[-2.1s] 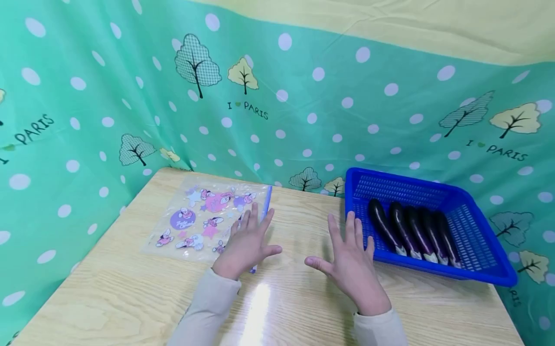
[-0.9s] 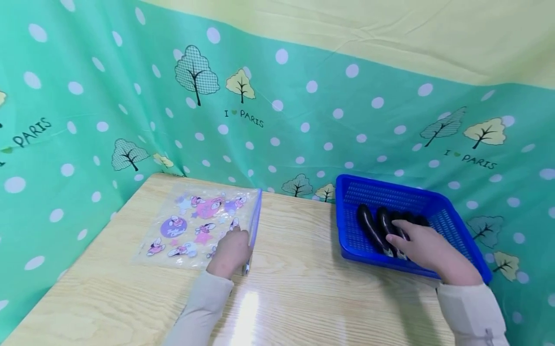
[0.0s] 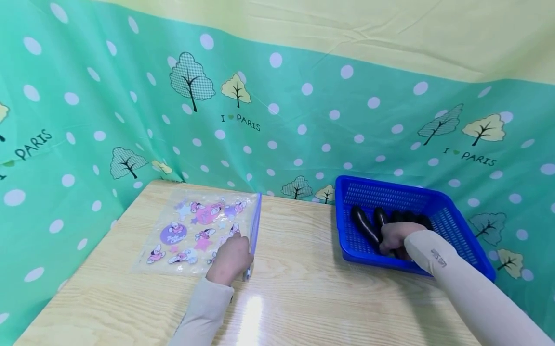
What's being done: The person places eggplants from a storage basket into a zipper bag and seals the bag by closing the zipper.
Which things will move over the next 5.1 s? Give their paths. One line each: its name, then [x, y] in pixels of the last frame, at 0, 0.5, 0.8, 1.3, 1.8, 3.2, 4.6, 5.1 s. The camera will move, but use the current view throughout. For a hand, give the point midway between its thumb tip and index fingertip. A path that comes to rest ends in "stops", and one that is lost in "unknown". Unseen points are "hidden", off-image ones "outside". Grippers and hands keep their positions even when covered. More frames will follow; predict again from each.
purple eggplant: [370, 230] [367, 221] [368, 209] [361, 205] [360, 206] [346, 212] [260, 231] [249, 219]
right hand: [387, 253] [383, 235] [376, 210] [360, 206] [361, 206] [350, 214] [263, 235] [254, 223]

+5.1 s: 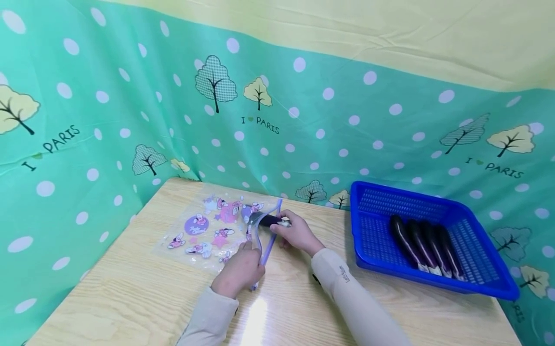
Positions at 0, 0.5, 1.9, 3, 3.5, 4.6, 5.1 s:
purple eggplant: [265, 220] [260, 215] [248, 202] stops
purple eggplant: [405, 242] [405, 242] [405, 242] [405, 242] [405, 242] [394, 236] [386, 222]
right hand: [269, 224] [271, 219] [270, 220] [322, 205] [392, 217] [401, 245] [392, 223]

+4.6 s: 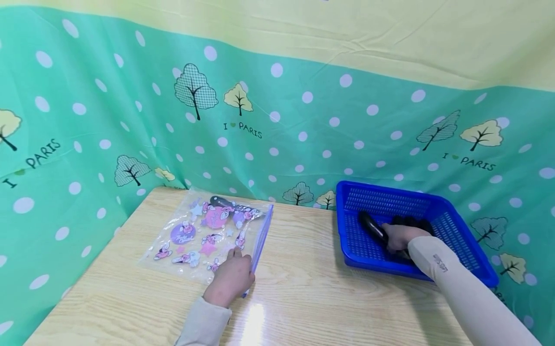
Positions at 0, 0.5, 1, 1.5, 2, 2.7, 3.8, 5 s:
purple eggplant: [379, 233] [371, 219] [365, 209] [362, 208] [360, 207] [363, 203] [339, 211] [275, 244]
right hand: [386, 241] [376, 220] [366, 206] [361, 208] [359, 206] [363, 201] [341, 212] [276, 247]

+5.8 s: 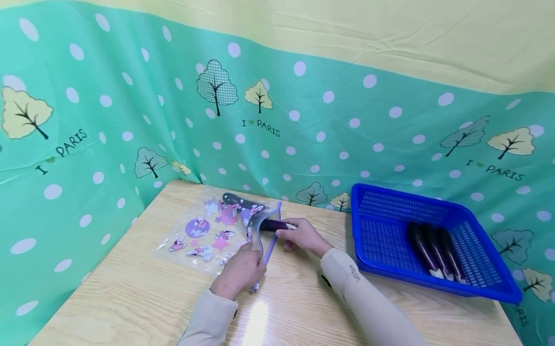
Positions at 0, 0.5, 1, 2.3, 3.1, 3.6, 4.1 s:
purple eggplant: [272, 226] [265, 221] [257, 217] [245, 213] stops

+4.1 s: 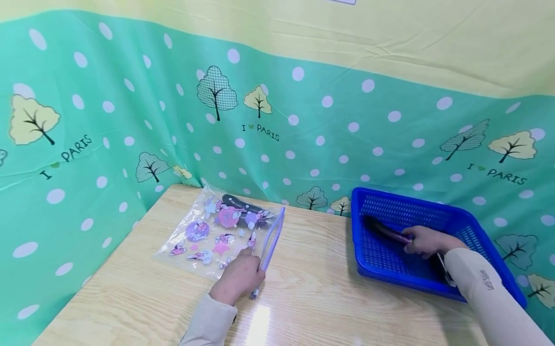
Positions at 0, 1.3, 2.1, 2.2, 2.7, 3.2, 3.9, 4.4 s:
purple eggplant: hidden [383, 213] [291, 255] [280, 252] [261, 237] [247, 232] [241, 229] [239, 230]

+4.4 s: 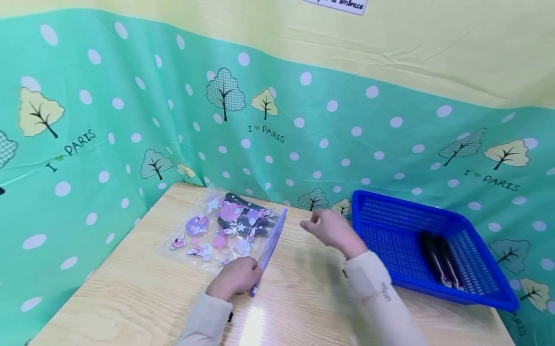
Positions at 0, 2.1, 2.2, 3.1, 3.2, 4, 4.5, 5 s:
purple eggplant: [433, 258] hidden [396, 237] [377, 216] [376, 216] [383, 210] [386, 206] [352, 228]

